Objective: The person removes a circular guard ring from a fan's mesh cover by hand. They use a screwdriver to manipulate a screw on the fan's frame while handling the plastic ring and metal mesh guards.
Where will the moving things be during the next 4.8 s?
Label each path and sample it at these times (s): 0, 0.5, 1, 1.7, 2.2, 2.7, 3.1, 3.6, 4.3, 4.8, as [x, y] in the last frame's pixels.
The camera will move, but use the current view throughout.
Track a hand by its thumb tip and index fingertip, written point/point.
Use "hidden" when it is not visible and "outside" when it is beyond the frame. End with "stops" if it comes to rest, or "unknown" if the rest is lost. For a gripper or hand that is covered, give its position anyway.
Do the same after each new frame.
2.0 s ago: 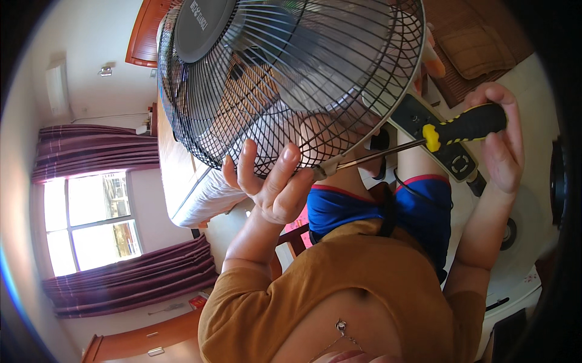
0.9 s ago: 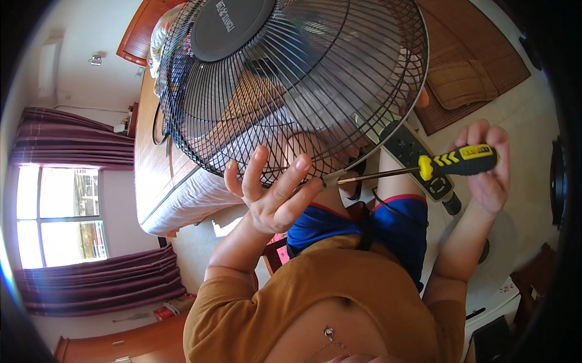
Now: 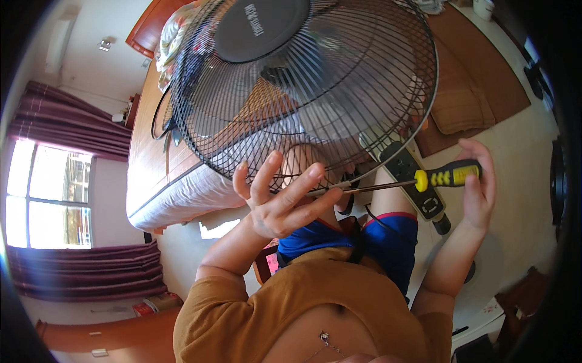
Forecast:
black and yellow screwdriver: [424, 180] [420, 172] [423, 187] [423, 175] [423, 175] [428, 175] [448, 167] [472, 150] [485, 172] [479, 180]
gray plastic guard ring: [341, 187] [339, 187] [336, 191] [337, 189] [336, 191] [339, 184] [336, 188] [338, 187] [321, 166] [325, 161]
left hand: [328, 196]/[334, 190] [322, 196]/[329, 194] [318, 198]/[321, 190] [316, 198]/[319, 188] [314, 204]/[316, 192] [317, 198]/[330, 193] [319, 204]/[328, 196] [333, 203]/[339, 188] [335, 212]/[344, 179] [343, 211]/[349, 182]
right hand: [473, 182]/[463, 144] [462, 167]/[458, 139] [473, 205]/[475, 156] [473, 180]/[464, 139] [465, 180]/[467, 140] [479, 187]/[476, 136] [493, 179]/[484, 133] [500, 151]/[489, 129] [508, 183]/[499, 148] [490, 200]/[491, 157]

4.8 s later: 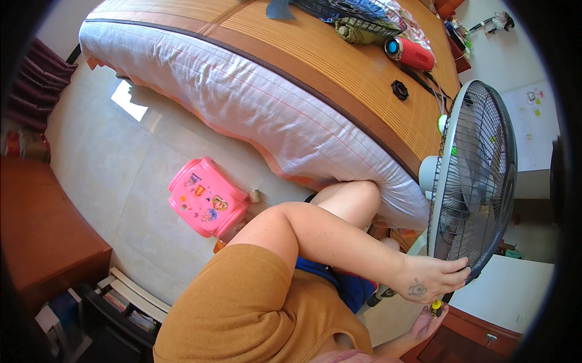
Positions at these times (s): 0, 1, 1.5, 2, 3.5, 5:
black and yellow screwdriver: [436, 307] [430, 308] [426, 300] [422, 288] [426, 288] [433, 304]
gray plastic guard ring: [431, 259] [428, 271] [442, 288] [429, 278] [430, 279] [425, 258]
left hand: [428, 298]/[438, 286] [427, 295]/[440, 288] [434, 285]/[441, 285] [424, 274]/[431, 276] [425, 274]/[437, 274] [418, 257]/[432, 261]
right hand: [438, 318]/[447, 303] [433, 317]/[442, 303] [437, 315]/[440, 303] [431, 306]/[435, 290] [439, 297]/[438, 288] [431, 306]/[438, 299]

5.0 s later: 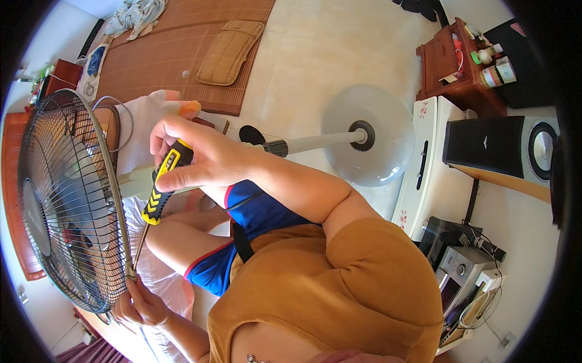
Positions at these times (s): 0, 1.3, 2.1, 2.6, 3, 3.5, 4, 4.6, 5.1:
black and yellow screwdriver: [155, 210] [163, 211] [164, 207] [152, 213] [171, 192] [171, 181] [185, 156] [166, 177] [170, 164]
gray plastic guard ring: [130, 272] [126, 281] [123, 275] [131, 279] [139, 261] [135, 262] stops
left hand: [135, 278]/[124, 280] [132, 287]/[123, 279] [130, 281]/[121, 274] [138, 280]/[134, 277] [147, 264]/[138, 297] [143, 270]/[139, 270] [133, 269]/[140, 261] unknown
right hand: [166, 191]/[159, 156] [195, 198]/[175, 172] [182, 198]/[165, 164] [181, 181]/[165, 155] [190, 165]/[174, 138] [189, 158]/[171, 133] [197, 135]/[189, 110] [166, 163]/[159, 130] [173, 153]/[172, 126]

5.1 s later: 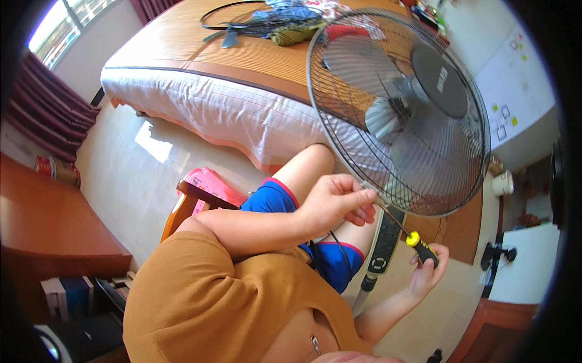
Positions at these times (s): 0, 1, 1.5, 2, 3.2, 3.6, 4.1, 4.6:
black and yellow screwdriver: [415, 240] [423, 245] [420, 246] [404, 244] [398, 238] [421, 249] [443, 258] [444, 249]
gray plastic guard ring: [372, 193] [380, 194] [378, 196] [368, 194] [359, 185] [375, 193] [385, 190] [390, 185]
left hand: [371, 192]/[365, 203] [381, 201]/[376, 208] [378, 196]/[373, 212] [360, 190]/[361, 203] [355, 183]/[358, 198] [374, 193]/[372, 210] [384, 201]/[378, 208] [387, 199]/[379, 208]
right hand: [432, 263]/[434, 247] [438, 261]/[437, 249] [435, 262]/[435, 249] [421, 259]/[430, 249] [419, 265]/[421, 245] [446, 271]/[435, 260] [457, 271]/[451, 254] [447, 255]/[439, 243]

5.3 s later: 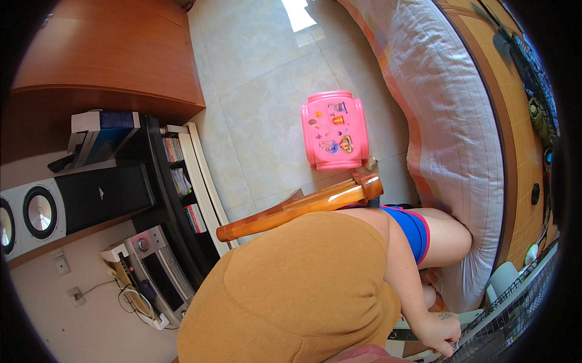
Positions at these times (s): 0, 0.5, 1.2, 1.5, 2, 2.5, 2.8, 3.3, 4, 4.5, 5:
black and yellow screwdriver: hidden hidden outside outside [406, 362] [406, 360] [408, 357] [412, 350] [414, 346] [413, 350] [418, 345]
gray plastic guard ring: [457, 346] [457, 343] [455, 345] [450, 344] [446, 337] [448, 334] [449, 332] [450, 329] [451, 323] [454, 322] [460, 306]
left hand: [444, 348]/[441, 343] [446, 349]/[439, 345] [444, 355]/[440, 347] [443, 351]/[437, 339] [441, 340]/[435, 337] [442, 338]/[448, 325] [441, 334]/[455, 319] [438, 328]/[452, 328] [439, 323]/[457, 319] [443, 319]/[454, 325] [450, 306]/[461, 307]
right hand: outside/[428, 350] outside/[430, 352] outside outside outside outside outside outside [400, 360]/[411, 360] outside/[405, 358] [407, 361]/[408, 355]

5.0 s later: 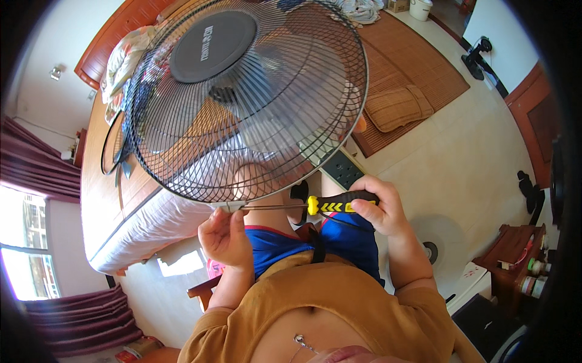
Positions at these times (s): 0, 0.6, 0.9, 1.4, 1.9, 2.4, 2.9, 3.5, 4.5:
black and yellow screwdriver: [316, 205] [411, 171] [414, 92] outside outside [440, 48] [429, 122] [365, 172] [355, 187]
gray plastic guard ring: [228, 205] [225, 206] [220, 210] [237, 212] [265, 203] [290, 182] [268, 195] [276, 189] [282, 184]
left hand: [235, 215]/[217, 215] [228, 213]/[212, 213] [223, 218]/[208, 219] [249, 220]/[227, 221] [270, 210]/[242, 209] [279, 203]/[249, 206] [285, 207]/[245, 202] [284, 206]/[245, 204] [269, 215]/[250, 210]
right hand: [353, 201]/[355, 196] [418, 187]/[403, 178] [402, 107]/[393, 106] [340, 13]/[347, 16] [351, 8]/[354, 10] [401, 56]/[403, 49] [381, 131]/[387, 132] [325, 187]/[335, 181] [324, 194]/[336, 189]

